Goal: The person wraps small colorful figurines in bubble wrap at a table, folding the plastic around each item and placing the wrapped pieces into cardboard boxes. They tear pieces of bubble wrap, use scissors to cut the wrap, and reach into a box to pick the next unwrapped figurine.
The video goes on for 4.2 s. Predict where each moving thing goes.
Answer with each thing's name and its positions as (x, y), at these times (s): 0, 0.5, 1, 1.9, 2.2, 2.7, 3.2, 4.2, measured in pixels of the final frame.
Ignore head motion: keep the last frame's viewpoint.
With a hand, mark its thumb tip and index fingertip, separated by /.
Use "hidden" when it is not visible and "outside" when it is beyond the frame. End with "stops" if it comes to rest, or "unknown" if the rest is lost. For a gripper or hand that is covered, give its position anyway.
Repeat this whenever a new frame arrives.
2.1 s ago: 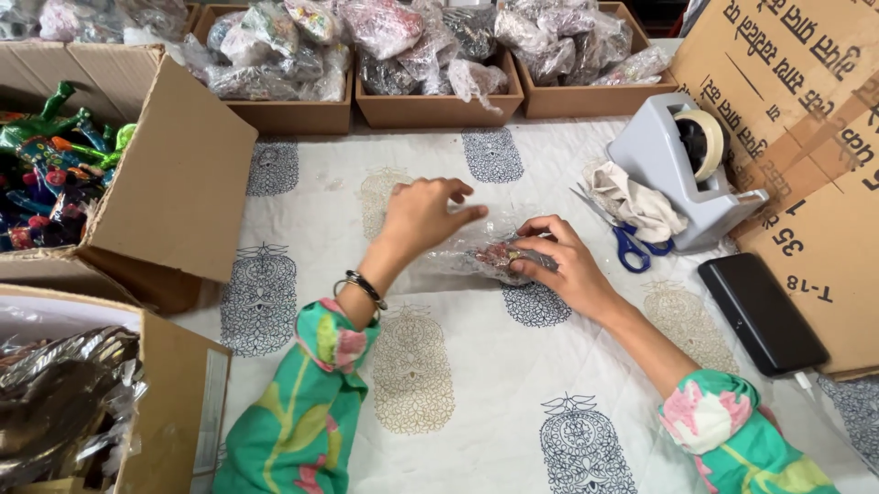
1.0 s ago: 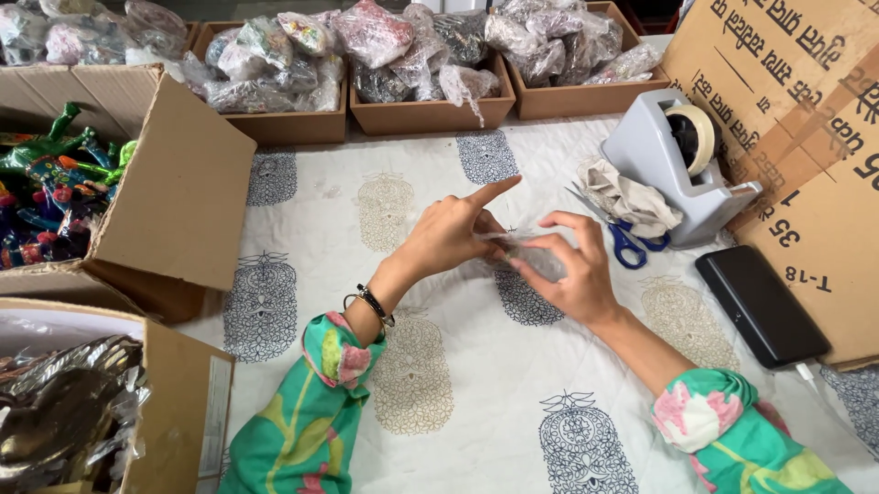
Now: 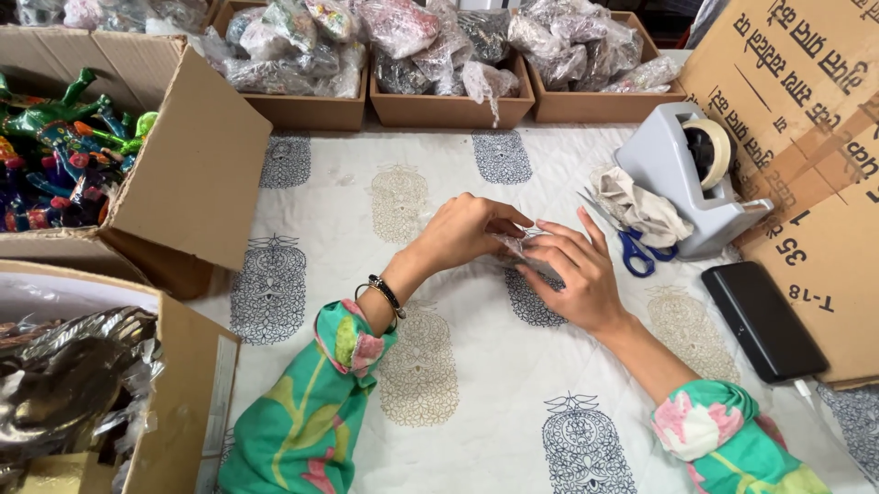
small figurine in bubble wrap: (525, 251) (528, 253) (532, 235) (517, 222) (516, 222) (505, 220) (506, 214) (494, 230)
left hand: (511, 247)/(526, 222) (526, 248)/(506, 237) (483, 191)/(482, 162) (529, 222)/(525, 219) (531, 226)/(528, 218) (517, 225)/(518, 218) (521, 215)/(519, 217) (502, 227)/(503, 228)
right hand: (525, 266)/(529, 256) (542, 250)/(535, 240) (559, 234)/(558, 223) (533, 247)/(545, 219) (530, 250)/(544, 216) (532, 246)/(533, 223) (542, 241)/(534, 226) (525, 262)/(505, 241)

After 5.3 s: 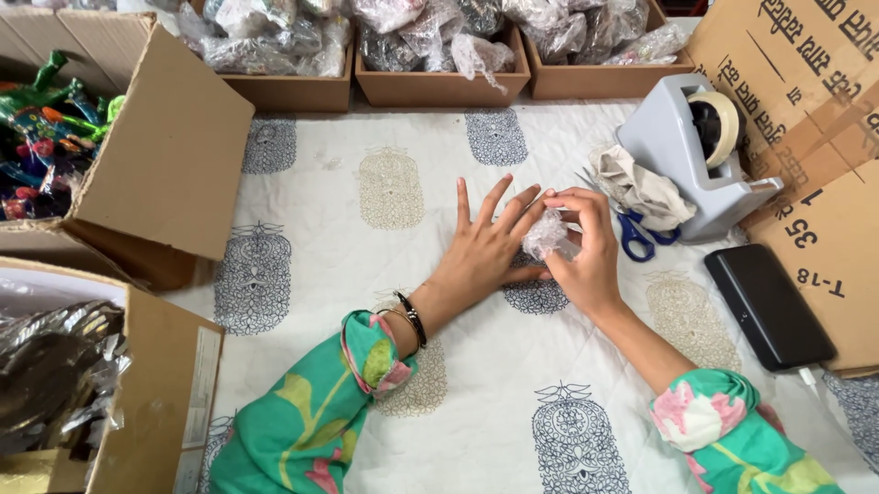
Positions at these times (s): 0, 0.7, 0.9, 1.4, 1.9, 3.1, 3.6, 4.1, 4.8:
small figurine in bubble wrap: (545, 236) (540, 231) (529, 222) (528, 228) (542, 209) (535, 211) (528, 207) (565, 206) (545, 212)
left hand: (546, 279)/(542, 198) (542, 288)/(528, 192) (533, 224)/(522, 176) (525, 225)/(512, 206) (521, 205)/(520, 193) (525, 219)/(516, 198) (518, 224)/(512, 204) (531, 233)/(535, 197) (536, 234)/(523, 189)
right hand: (548, 241)/(550, 200) (530, 229)/(535, 199) (530, 235)/(549, 187) (529, 240)/(538, 207) (531, 235)/(554, 184) (530, 235)/(538, 194) (536, 228)/(539, 197) (575, 209)/(570, 195) (558, 210)/(567, 203)

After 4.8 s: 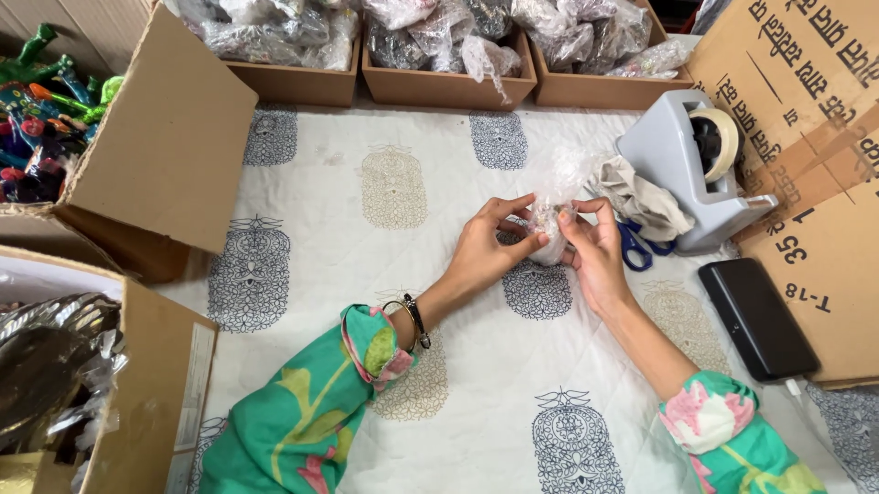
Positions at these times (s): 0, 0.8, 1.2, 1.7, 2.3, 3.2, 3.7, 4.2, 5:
small figurine in bubble wrap: (554, 220) (521, 225) (531, 227) (528, 230) (529, 231) (513, 231) (523, 234) (536, 238) (556, 243)
left hand: (545, 242)/(533, 195) (523, 224)/(514, 208) (520, 230)/(522, 209) (521, 206)/(500, 161) (521, 226)/(518, 184) (507, 193)/(480, 160) (503, 201)/(482, 164) (526, 237)/(520, 180) (537, 242)/(564, 188)
right hand: (567, 218)/(575, 211) (543, 233)/(548, 214) (548, 232)/(552, 226) (549, 230)/(544, 216) (535, 241)/(541, 221) (527, 246)/(517, 216) (526, 244)/(539, 210) (543, 239)/(544, 215) (566, 229)/(560, 207)

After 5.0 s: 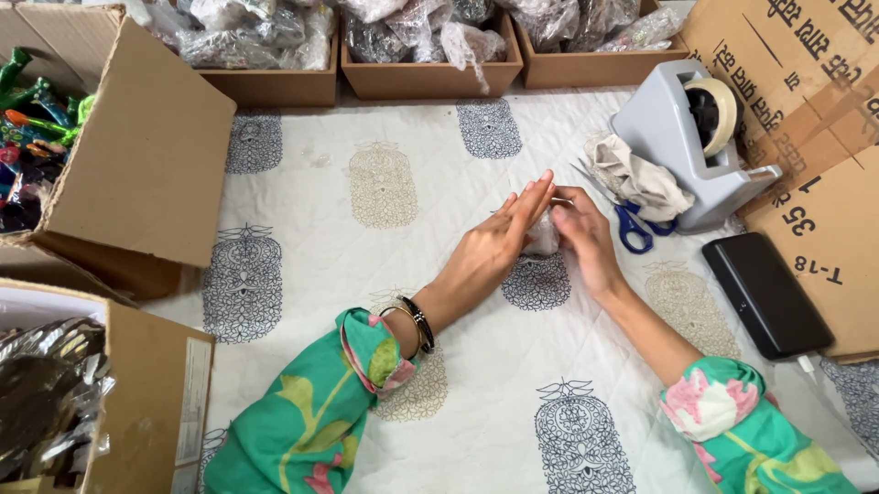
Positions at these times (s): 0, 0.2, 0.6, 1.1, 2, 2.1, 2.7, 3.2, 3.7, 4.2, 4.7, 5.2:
small figurine in bubble wrap: (543, 232) (540, 236) (532, 221) (528, 214) (543, 206) (543, 205) (537, 209) (536, 211) (530, 211) (523, 207) (530, 212) (516, 212)
left hand: (522, 232)/(543, 175) (520, 230)/(527, 170) (526, 239)/(520, 168) (531, 227)/(524, 188) (522, 213)/(510, 214) (522, 215)/(514, 212) (527, 226)/(517, 223) (526, 221)/(490, 165) (527, 222)/(514, 183) (513, 224)/(529, 175) (512, 225)/(535, 179) (516, 219)/(523, 172)
right hand: (553, 217)/(546, 195) (539, 219)/(543, 201) (536, 219)/(541, 188) (542, 216)/(544, 186) (564, 203)/(563, 173) (563, 204)/(560, 175) (552, 209)/(554, 181) (555, 208)/(554, 184) (552, 212)/(545, 194) (534, 227)/(553, 187) (550, 221)/(541, 200) (534, 231)/(526, 209)

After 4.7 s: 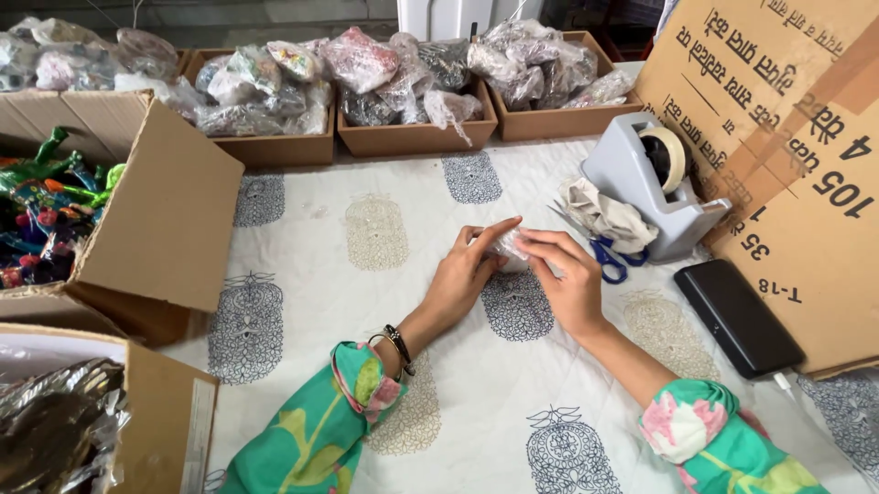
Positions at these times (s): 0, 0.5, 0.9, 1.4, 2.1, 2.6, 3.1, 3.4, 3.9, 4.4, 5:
small figurine in bubble wrap: (511, 248) (499, 249) (493, 242) (496, 243) (491, 243) (489, 242) (493, 242) (493, 242) (495, 242) (495, 240) (489, 233)
strip of clear tape: hidden hidden hidden hidden hidden hidden hidden (688, 184) (700, 198) (711, 212) (706, 205)
left hand: (497, 262)/(514, 219) (500, 256)/(503, 213) (508, 258)/(494, 216) (495, 251)/(490, 211) (491, 251)/(489, 210) (492, 250)/(491, 210) (492, 251)/(492, 210) (492, 251)/(493, 212) (495, 252)/(496, 212) (493, 249)/(494, 209) (489, 243)/(485, 204)
right hand: (530, 256)/(519, 237) (516, 266)/(507, 245) (512, 269)/(510, 252) (530, 265)/(527, 258) (689, 186)/(704, 190) (688, 196)/(701, 192) (696, 192)/(705, 189) (696, 188)/(699, 184) (713, 200)/(730, 188) (717, 226)/(727, 212) (714, 203)/(728, 191)

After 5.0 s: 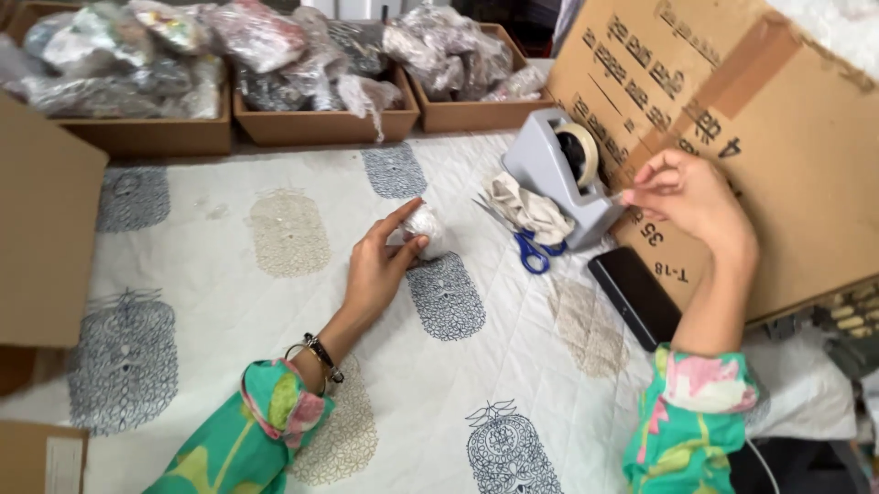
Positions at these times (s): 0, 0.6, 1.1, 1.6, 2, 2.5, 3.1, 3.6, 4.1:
small figurine in bubble wrap: (424, 231) (408, 223) (413, 223) (417, 226) (422, 225) (441, 240) (423, 240) (418, 233) (425, 220)
strip of clear tape: (622, 198) (434, 222) (428, 219) (427, 223) hidden hidden hidden hidden hidden
left hand: (425, 240)/(419, 200) (416, 233)/(403, 191) (415, 231)/(404, 191) (412, 229)/(402, 191) (413, 229)/(402, 190) (407, 262)/(445, 213) (397, 229)/(397, 223) (403, 236)/(386, 202) (403, 235)/(381, 196)
right hand: (629, 195)/(640, 184) (434, 226)/(443, 212) (429, 222)/(447, 212) (428, 225)/(461, 229) (455, 212)/(448, 219) (462, 202)/(444, 212) (436, 245)/(435, 225) (435, 242)/(428, 214) (439, 229)/(439, 199)

